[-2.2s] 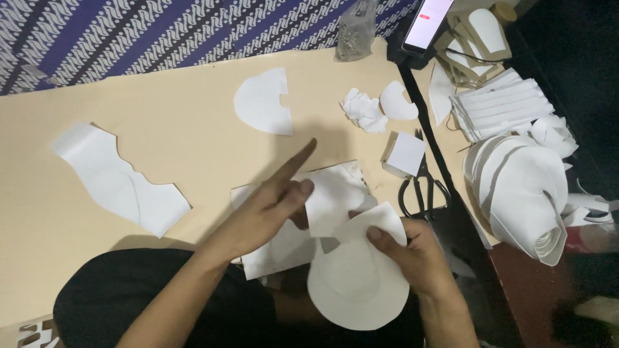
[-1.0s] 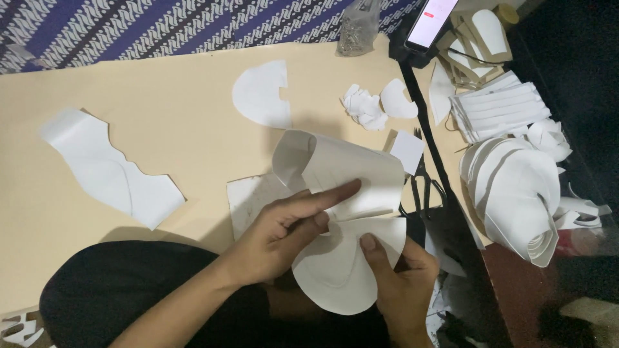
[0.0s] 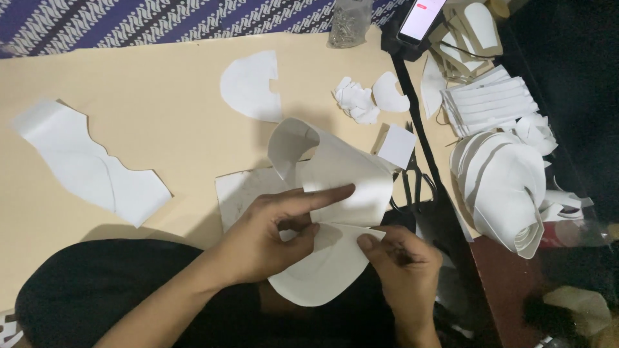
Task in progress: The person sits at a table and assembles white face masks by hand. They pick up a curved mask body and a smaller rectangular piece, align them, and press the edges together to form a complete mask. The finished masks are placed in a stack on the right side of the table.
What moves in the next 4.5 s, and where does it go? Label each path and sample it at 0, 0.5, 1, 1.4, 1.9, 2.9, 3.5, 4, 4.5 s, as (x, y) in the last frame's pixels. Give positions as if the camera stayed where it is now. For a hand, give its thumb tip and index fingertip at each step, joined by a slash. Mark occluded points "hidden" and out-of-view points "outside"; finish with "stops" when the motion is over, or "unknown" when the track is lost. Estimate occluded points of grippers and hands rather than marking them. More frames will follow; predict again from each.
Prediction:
white looped mask assembly: (334, 220) (336, 223) (330, 225) (328, 233) (333, 234) (334, 207) (346, 199) (400, 254) (519, 201)
left hand: (320, 229)/(349, 192) (321, 233)/(350, 197) (336, 232)/(348, 194) (330, 227)/(324, 168) (336, 221)/(334, 217) (292, 231)/(297, 236) (340, 203)/(348, 194) (343, 220)/(350, 253) (318, 196)/(333, 205)
right hand: (363, 241)/(364, 237) (359, 241)/(369, 248) (342, 239)/(348, 204) (332, 236)/(337, 213) (327, 227)/(345, 195) (363, 216)/(347, 202) (381, 208)/(382, 192) (426, 247)/(432, 238) (525, 232)/(528, 227)

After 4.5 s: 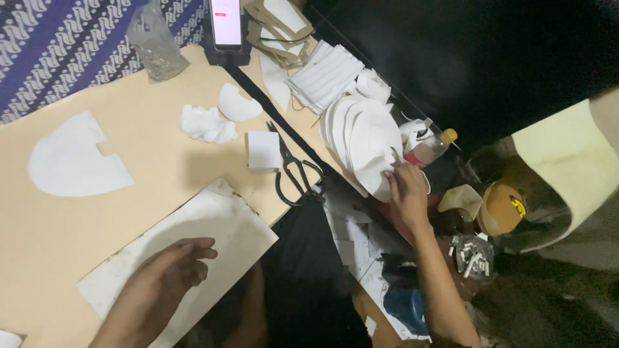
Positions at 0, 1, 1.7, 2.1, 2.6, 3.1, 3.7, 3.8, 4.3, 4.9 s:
long white wavy-edged mask strip: (9, 340) outside (92, 279) (131, 261) (131, 261) (113, 271) (142, 259) (161, 270) (184, 303) (194, 296)
white rounded notched mask piece: (75, 159) (75, 159) (75, 159) (72, 156) (86, 149) (280, 182) (283, 190) (275, 203) (181, 204) (220, 198)
left hand: (188, 245)/(211, 244) outside (94, 294)/(110, 297) (112, 191)/(120, 158) (106, 154)/(99, 153) (213, 242)/(214, 230) (142, 231)/(144, 222) (149, 248)/(157, 246) (166, 275)/(190, 246) (161, 279)/(174, 263)
right hand: (388, 174)/(390, 168) (326, 184)/(339, 168) (296, 223)/(295, 208) (283, 238)/(280, 220) (263, 234)/(250, 237) (289, 209)/(289, 196) (299, 213)/(283, 206) (293, 207)/(275, 204) (225, 246)/(232, 255) (228, 229)/(240, 184)

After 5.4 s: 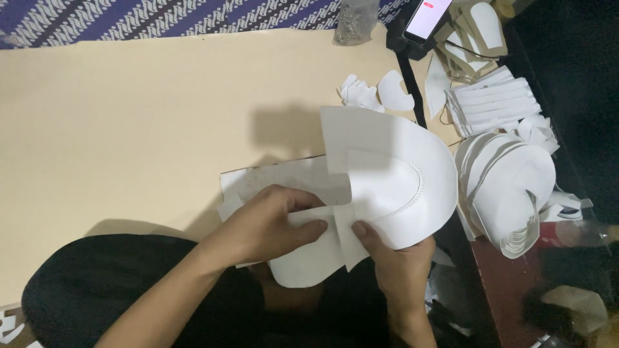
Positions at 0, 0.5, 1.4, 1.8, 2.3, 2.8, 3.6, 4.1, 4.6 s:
long white wavy-edged mask strip: (300, 255) (305, 267) (308, 250) (308, 254) (307, 256) (307, 249) (279, 174) (291, 223) (287, 237)
white rounded notched mask piece: (395, 179) (393, 183) (360, 185) (362, 181) (363, 171) (348, 155) (371, 305) outside (348, 347)
left hand: (324, 223)/(337, 216) (329, 232)/(336, 238) (331, 206)/(331, 213) (329, 205)/(331, 213) (343, 219)/(338, 210) (342, 212)/(340, 212) (336, 251)/(328, 255) (320, 173)/(274, 161) (328, 177)/(282, 158)
right hand: (356, 225)/(376, 200) (357, 231)/(375, 204) (354, 224)/(363, 198) (347, 234)/(362, 190) (348, 238)/(361, 199) (341, 225)/(351, 195) (425, 256)/(366, 219) (348, 305)/(333, 299) (315, 305)/(300, 295)

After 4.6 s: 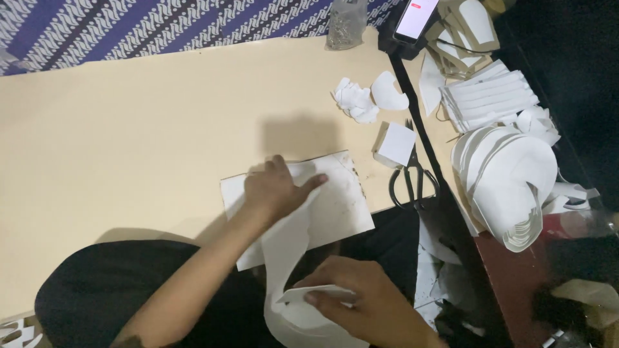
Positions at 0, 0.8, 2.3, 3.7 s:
long white wavy-edged mask strip: (286, 237) (317, 202) (335, 171) (342, 176)
white rounded notched mask piece: (317, 321) (368, 286) (347, 263) (320, 267)
left hand: (323, 176)/(278, 159) (297, 185)/(321, 207) (325, 218)/(349, 178) (335, 236)/(352, 195)
right hand: (307, 297)/(293, 287) (376, 233)/(351, 221) (362, 233)/(366, 224) (362, 241)/(363, 222)

